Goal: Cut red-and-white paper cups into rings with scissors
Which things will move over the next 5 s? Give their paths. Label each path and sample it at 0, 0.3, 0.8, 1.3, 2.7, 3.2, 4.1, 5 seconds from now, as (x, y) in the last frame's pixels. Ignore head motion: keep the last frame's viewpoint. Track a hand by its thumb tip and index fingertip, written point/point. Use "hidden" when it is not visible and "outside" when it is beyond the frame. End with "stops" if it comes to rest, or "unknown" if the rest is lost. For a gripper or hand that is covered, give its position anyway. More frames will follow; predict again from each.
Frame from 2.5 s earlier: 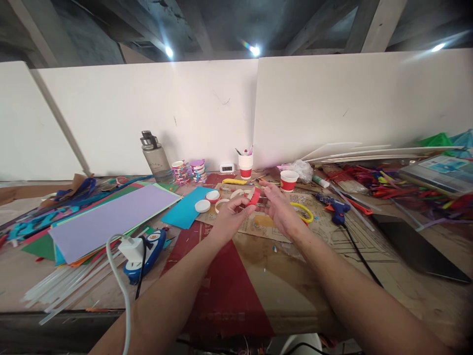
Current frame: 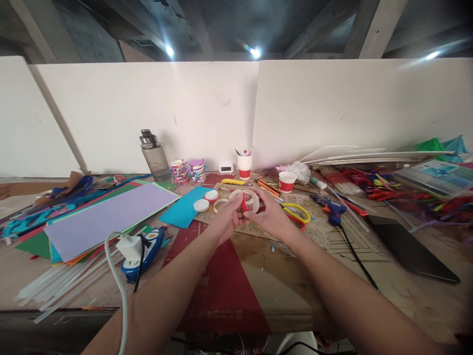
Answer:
red-and-white paper cup ring: (250, 202) (248, 205) (247, 198) (247, 198) (246, 191) (242, 195) (249, 200) (244, 204)
left hand: (245, 192)/(251, 199) (248, 197)/(246, 203) (214, 179)/(215, 186) (225, 196)/(227, 199) unknown
right hand: (244, 214)/(244, 190) (243, 214)/(245, 196) (256, 204)/(257, 199) (256, 208)/(253, 210) (255, 196)/(250, 197) (250, 197)/(241, 198) (252, 192)/(248, 197) (246, 197)/(243, 204)

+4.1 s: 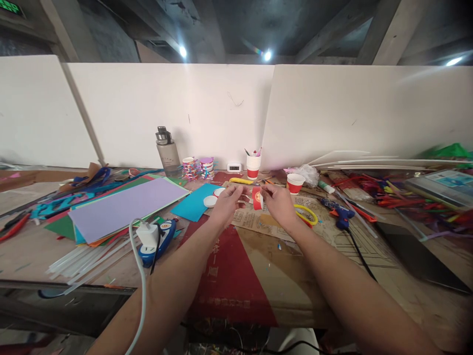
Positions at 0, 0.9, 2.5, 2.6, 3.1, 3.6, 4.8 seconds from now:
red-and-white paper cup ring: (257, 198) (253, 201) (247, 200) (242, 198) (240, 198) (238, 198) (236, 190)
scissors with red and yellow handles: (300, 212) (300, 212) (300, 212) (300, 212) (285, 210) (288, 203) (265, 204)
left hand: (248, 187)/(249, 192) (254, 196)/(248, 199) (252, 196)/(247, 198) (249, 195)/(245, 197) unknown
right hand: (261, 190)/(256, 195) (255, 195)/(252, 202) (256, 189)/(254, 195) (266, 186)/(265, 188) (290, 215)/(289, 204) (290, 207)/(289, 197) (258, 204)/(258, 199)

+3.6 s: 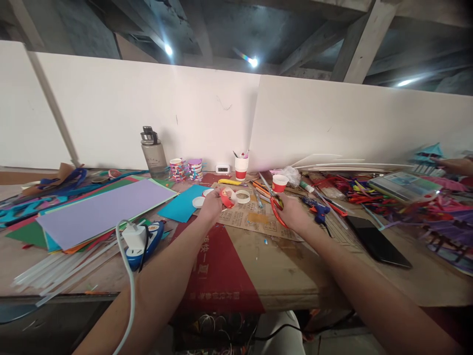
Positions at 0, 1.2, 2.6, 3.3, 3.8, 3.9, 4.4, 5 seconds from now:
red-and-white paper cup ring: (227, 198) (225, 190) (241, 210) (214, 190) (219, 192) stops
scissors with red and yellow handles: (273, 202) (253, 203) (257, 199) (245, 206) stops
left hand: (235, 192)/(229, 195) (228, 187)/(222, 191) (248, 203)/(242, 202) (222, 180)/(215, 184) (224, 180)/(219, 184) (224, 180)/(218, 184) (223, 180)/(218, 184) (230, 183)/(222, 187)
right hand: (276, 206)/(274, 197) (246, 204)/(246, 199) (245, 202)/(251, 197) (245, 213)/(240, 209) (245, 213)/(240, 210) (246, 214)/(240, 210) (247, 214)/(241, 211) (248, 211)/(242, 202)

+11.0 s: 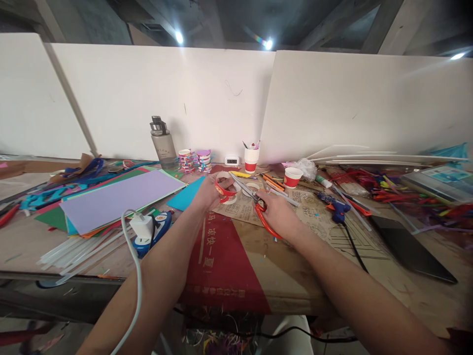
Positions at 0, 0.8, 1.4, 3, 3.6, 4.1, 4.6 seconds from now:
red-and-white paper cup ring: (225, 185) (226, 187) (226, 189) (248, 190) (257, 192) (254, 189) (252, 191)
scissors with red and yellow handles: (256, 198) (256, 199) (256, 198) (266, 194) (272, 194) (274, 194) (271, 194)
right hand: (259, 205)/(252, 198) (259, 205)/(253, 195) (257, 205)/(252, 195) (251, 196)/(258, 193) (258, 196)/(267, 196) (265, 179)/(266, 189) (257, 191)/(261, 193)

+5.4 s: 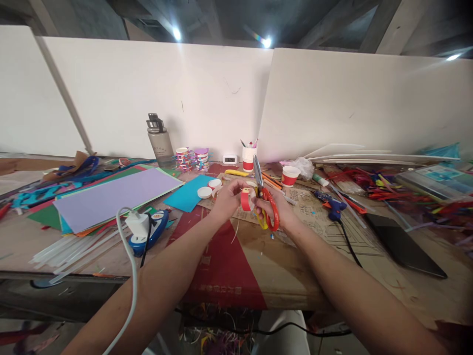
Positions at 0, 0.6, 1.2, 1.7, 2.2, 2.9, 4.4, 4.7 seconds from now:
red-and-white paper cup ring: (247, 200) (250, 192) (246, 196) (223, 180) (227, 180) (225, 179) (221, 181) (217, 180)
scissors with red and yellow handles: (262, 195) (268, 188) (260, 194) (253, 197) stops
left hand: (254, 192)/(247, 189) (258, 201)/(254, 195) (253, 189)/(246, 190) (232, 171)/(225, 175) (238, 174)/(227, 181) (237, 174)/(227, 181) (233, 172)/(227, 177) (232, 171)/(225, 177)
right hand: (247, 199)/(256, 197) (252, 191)/(259, 184) (247, 198)/(254, 195) (249, 202)/(246, 194) (254, 204)/(248, 195) stops

